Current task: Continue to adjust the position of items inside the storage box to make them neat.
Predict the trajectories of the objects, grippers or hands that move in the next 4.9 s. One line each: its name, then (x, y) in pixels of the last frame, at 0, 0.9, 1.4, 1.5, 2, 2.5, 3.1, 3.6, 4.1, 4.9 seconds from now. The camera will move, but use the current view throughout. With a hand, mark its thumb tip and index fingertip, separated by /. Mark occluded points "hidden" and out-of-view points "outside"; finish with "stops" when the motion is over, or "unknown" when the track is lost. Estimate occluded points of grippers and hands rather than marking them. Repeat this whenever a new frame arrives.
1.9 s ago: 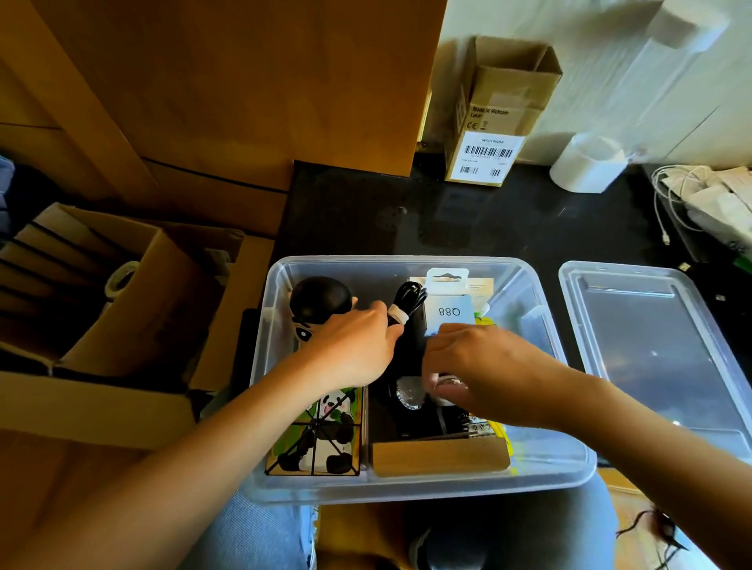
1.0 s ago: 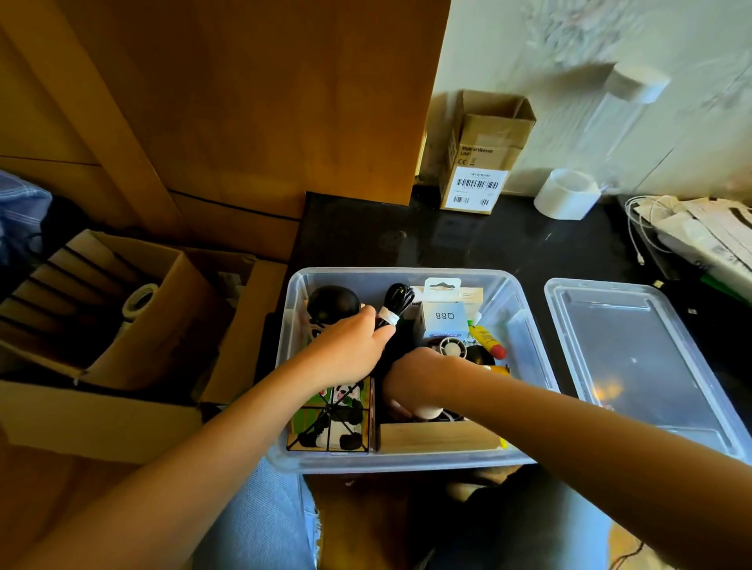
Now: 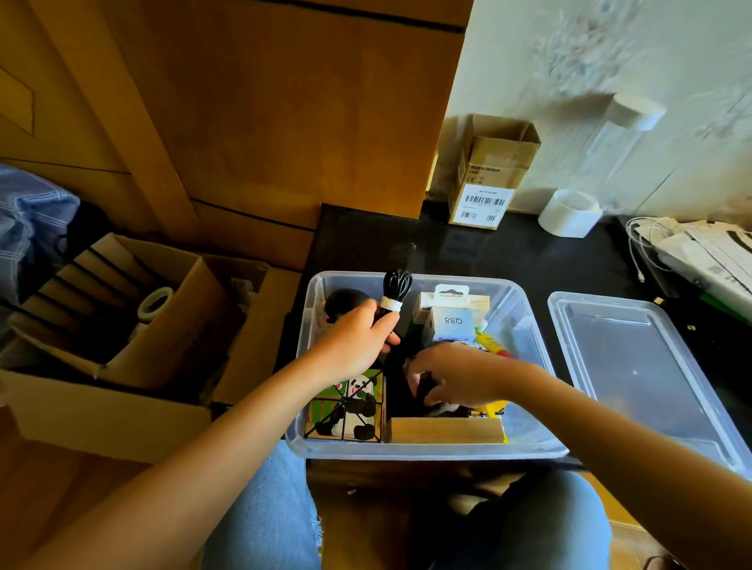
black coiled cable with white band: (392, 300) (398, 309) (411, 308) (407, 303) (352, 277) (353, 284) (361, 286) (346, 285) (379, 307) (403, 339)
black cable bundle with thin tie: (428, 390) (429, 390) (432, 327) (432, 320) (381, 288) (383, 294) (390, 298) (376, 300) (386, 328) hidden
left hand: (395, 311)/(396, 316) (400, 319)/(401, 322) (412, 321)/(425, 328) (426, 325)/(429, 330) (377, 290)/(380, 300) (378, 298)/(382, 309) (387, 298)/(388, 307) (371, 299)/(375, 307) (389, 328)/(366, 324) (390, 353)/(378, 351)
right hand: (420, 396)/(408, 386) (430, 364)/(431, 365) (444, 300)/(436, 311) (440, 294)/(430, 308) (408, 350)/(399, 346) (414, 373)/(410, 363) (452, 356)/(471, 359) (363, 357)/(396, 330) (410, 346)/(425, 323) (417, 353)/(423, 322)

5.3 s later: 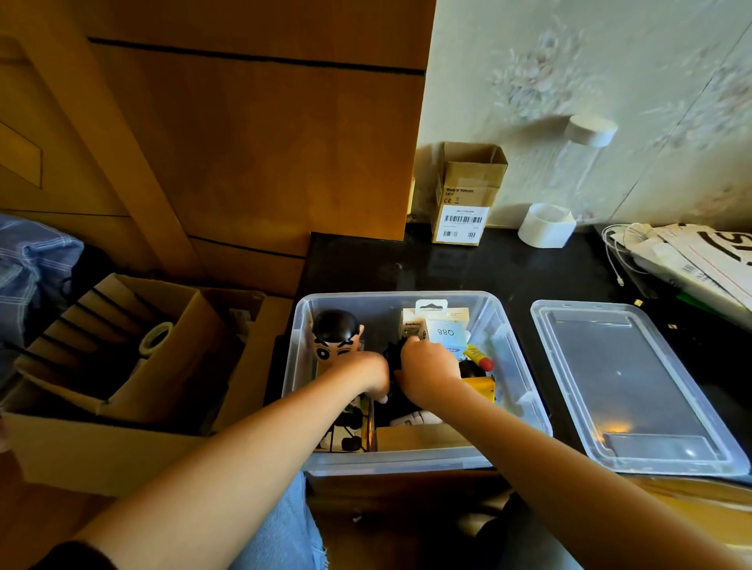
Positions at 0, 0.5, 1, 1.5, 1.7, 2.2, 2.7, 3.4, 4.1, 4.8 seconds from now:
black cable bundle with thin tie: hidden hidden (389, 355) (395, 362) (395, 359) (399, 363) (399, 356) (395, 365) (399, 360) (411, 369)
left hand: (387, 393)/(372, 378) (381, 385)/(372, 364) (378, 376)/(375, 387) (383, 382)/(378, 391) (386, 390)/(375, 389) (374, 374)/(383, 352) (377, 380)/(386, 388) (381, 377)/(387, 377) (382, 373)/(382, 371) (385, 367)/(386, 376)
right hand: (406, 365)/(410, 350) (397, 365)/(404, 359) (397, 363)/(400, 350) (405, 385)/(408, 381) (403, 397)/(406, 395) (397, 410)/(378, 406) (397, 405)/(396, 402) (395, 362)/(387, 342) (396, 367)/(390, 354) (445, 337)/(423, 340)

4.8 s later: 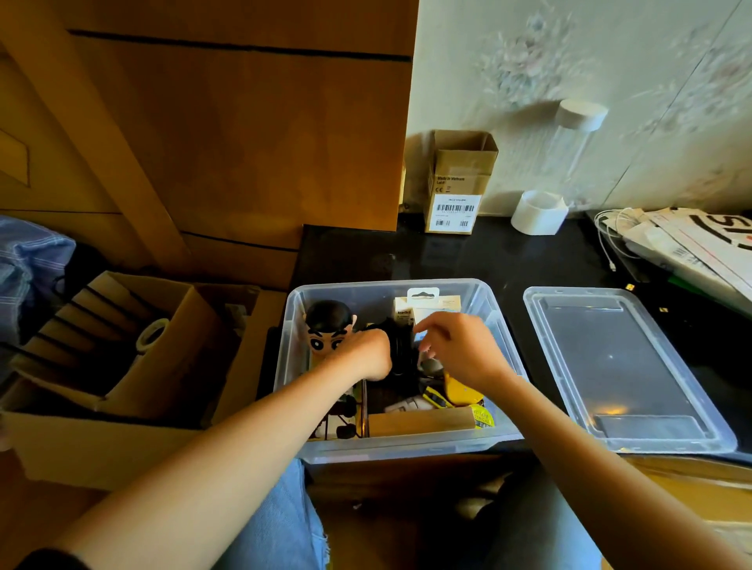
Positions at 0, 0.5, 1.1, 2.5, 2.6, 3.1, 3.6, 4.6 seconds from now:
yellow tape measure: (462, 390) (462, 390) (465, 384) (381, 338) (373, 335) (341, 345) (335, 353) (399, 388)
small white cylindrical gadget with cord loop: (409, 405) (409, 405) (409, 405) (407, 404) (403, 404) (406, 395) (410, 387) (456, 376)
left hand: (378, 356)/(378, 365) (407, 344)/(389, 328) (407, 362)/(383, 336) (378, 339)/(386, 324) (372, 332)/(379, 320) (348, 322)/(363, 310) (351, 320)/(356, 328) (382, 376)/(394, 370)
right hand: (436, 325)/(414, 328) (449, 342)/(445, 337) (460, 363)/(454, 360) (404, 391)/(384, 394) (399, 394)/(380, 396) (393, 398)/(380, 393) (414, 389)/(403, 383) (453, 372)/(449, 353)

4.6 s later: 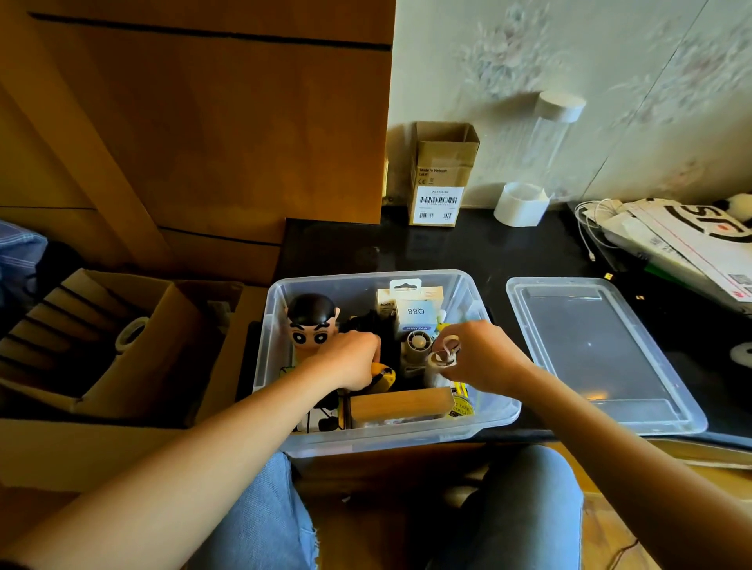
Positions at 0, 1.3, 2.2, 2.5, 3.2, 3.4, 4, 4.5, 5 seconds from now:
yellow tape measure: (378, 377) hidden (377, 382) (379, 377) (359, 352) (350, 336) (337, 308) (348, 307) (362, 312)
small white cylindrical gadget with cord loop: (438, 365) (425, 371) (420, 377) stops
round black object: (444, 346) (444, 346) (444, 346) (443, 337) (420, 317) (405, 338) (367, 378) (372, 387) (376, 375)
left hand: (366, 368)/(378, 361) (427, 378)/(401, 382) (371, 377)/(382, 352) (375, 375)/(384, 360) (362, 343)/(367, 331) (348, 326)/(353, 312) (327, 291)/(334, 280) (342, 294)/(347, 280) (359, 303)/(365, 285)
right hand: (436, 362)/(432, 344) (442, 363)/(429, 340) (440, 347)/(424, 322) (433, 344)/(434, 321) (415, 328)/(418, 309) (399, 349)/(403, 332) (371, 385)/(349, 362) (367, 369)/(355, 365) (383, 338)/(395, 333)

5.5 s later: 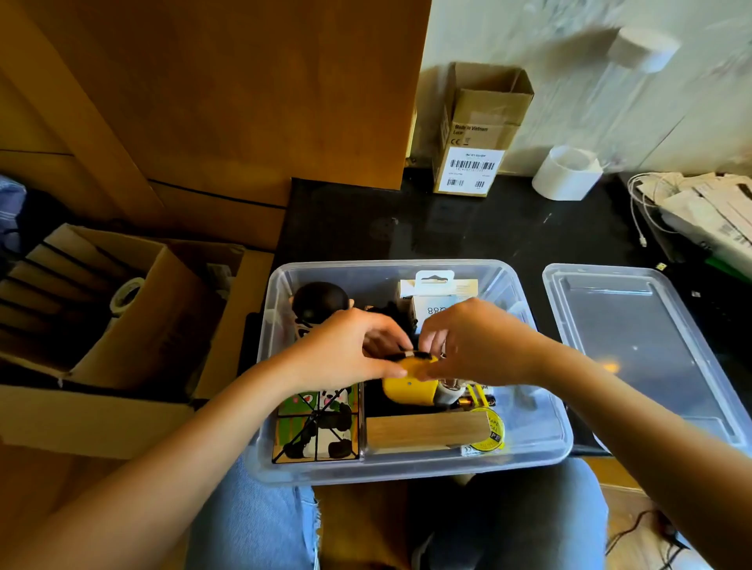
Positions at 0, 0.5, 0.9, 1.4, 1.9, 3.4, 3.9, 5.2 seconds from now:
yellow tape measure: (410, 381) (391, 405) (388, 408) (388, 413) (389, 415) stops
round yellow tin: (490, 430) (490, 430) (490, 430) (490, 430) (490, 430) (443, 357) hidden hidden
left hand: (407, 371)/(416, 347) (389, 383)/(364, 387) (382, 386)/(366, 386) (358, 384)/(359, 395) (382, 381)/(420, 388) (389, 371)/(399, 373) (385, 383)/(397, 387) (400, 383)/(424, 384)
right hand: (407, 371)/(414, 355) (398, 388)/(393, 394) (397, 397)/(393, 402) (402, 397)/(417, 410) (482, 338)/(485, 347) (438, 338)/(456, 333) (411, 361)/(409, 342) (479, 314)/(480, 304)

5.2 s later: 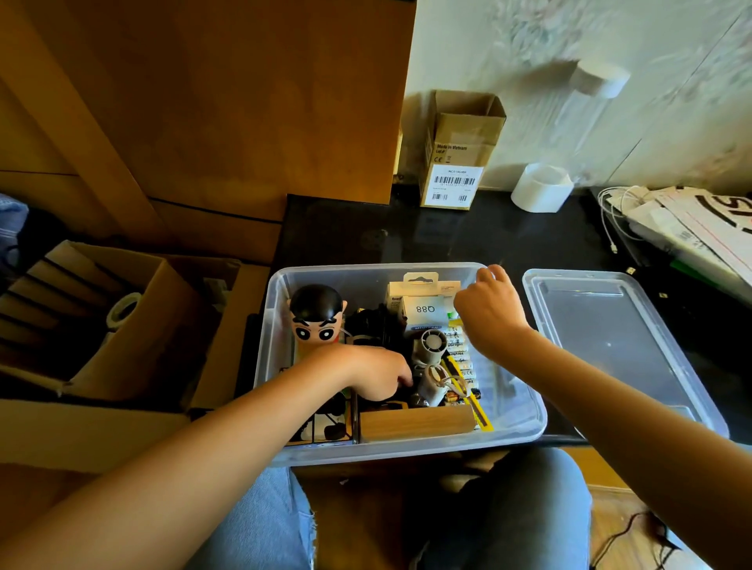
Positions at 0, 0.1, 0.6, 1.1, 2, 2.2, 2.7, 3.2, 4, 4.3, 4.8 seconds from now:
yellow Carmex tube with red cap: (458, 321) (459, 319) (444, 346) (431, 347) (411, 386) (407, 386) (406, 384) (410, 398) (410, 396) (407, 391) (403, 393)
left hand: (390, 377)/(414, 379) (391, 377)/(416, 379) (416, 398)/(420, 395) (410, 390)/(414, 398) (387, 357)/(393, 365) (382, 361)/(381, 374) (404, 369)/(412, 369) (399, 385)/(399, 384) (393, 382)/(425, 378) (400, 384)/(415, 372) (389, 386)/(395, 391)
right hand: (462, 312)/(463, 303) (466, 310)/(468, 304) (457, 339)/(456, 338) (442, 340)/(438, 335) (404, 359)/(401, 358) (417, 358)/(400, 354) (422, 360)/(421, 367) (452, 390)/(444, 399) (453, 400)/(430, 405) (444, 347)/(452, 334) (425, 370)/(445, 369)

